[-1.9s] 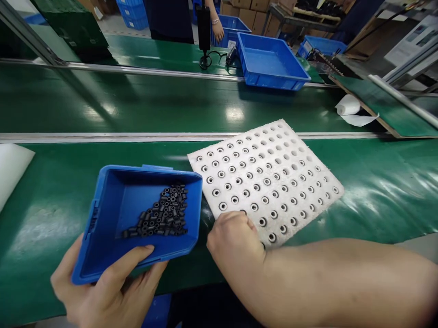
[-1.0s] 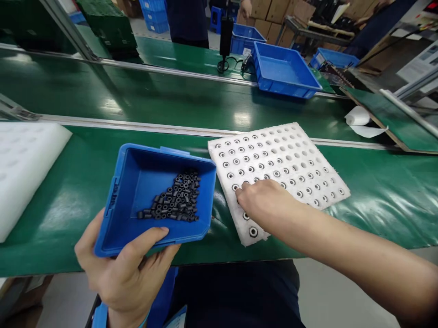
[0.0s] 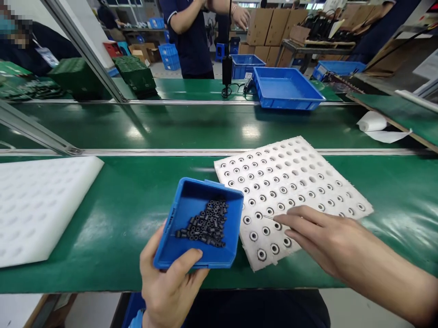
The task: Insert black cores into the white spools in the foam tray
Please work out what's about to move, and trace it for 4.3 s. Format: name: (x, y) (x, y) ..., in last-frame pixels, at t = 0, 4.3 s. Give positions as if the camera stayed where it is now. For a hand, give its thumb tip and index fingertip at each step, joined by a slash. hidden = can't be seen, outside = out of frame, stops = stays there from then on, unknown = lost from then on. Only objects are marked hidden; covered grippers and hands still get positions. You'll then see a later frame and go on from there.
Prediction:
left hand: (196, 245)/(199, 255) (192, 244)/(196, 242)

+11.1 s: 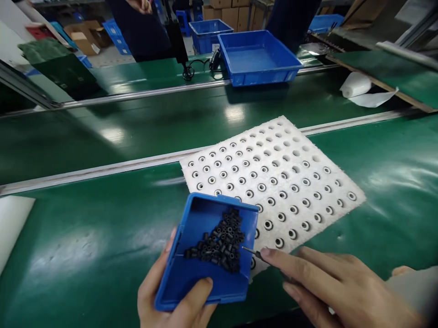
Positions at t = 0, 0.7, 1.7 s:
black-handled metal insertion tool: (264, 257) (254, 251) (256, 254)
right hand: (300, 278)/(265, 251) (291, 283)/(259, 253) (284, 278)/(254, 250)

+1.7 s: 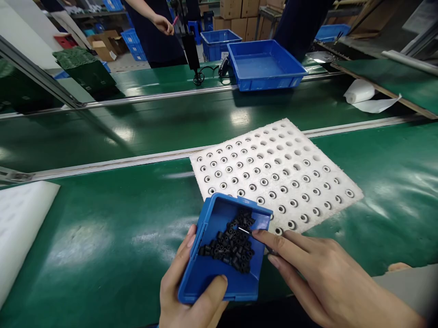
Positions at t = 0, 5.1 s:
right hand: (280, 256)/(254, 232) (279, 201)/(270, 205)

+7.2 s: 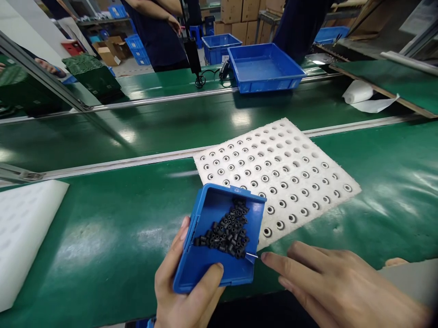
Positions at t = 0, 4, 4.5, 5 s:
small blue bin of black cores: (222, 237) hidden hidden (169, 198)
black-handled metal insertion tool: (259, 258) hidden hidden (365, 181)
right hand: (293, 274)/(261, 256) (295, 205)/(278, 187) unknown

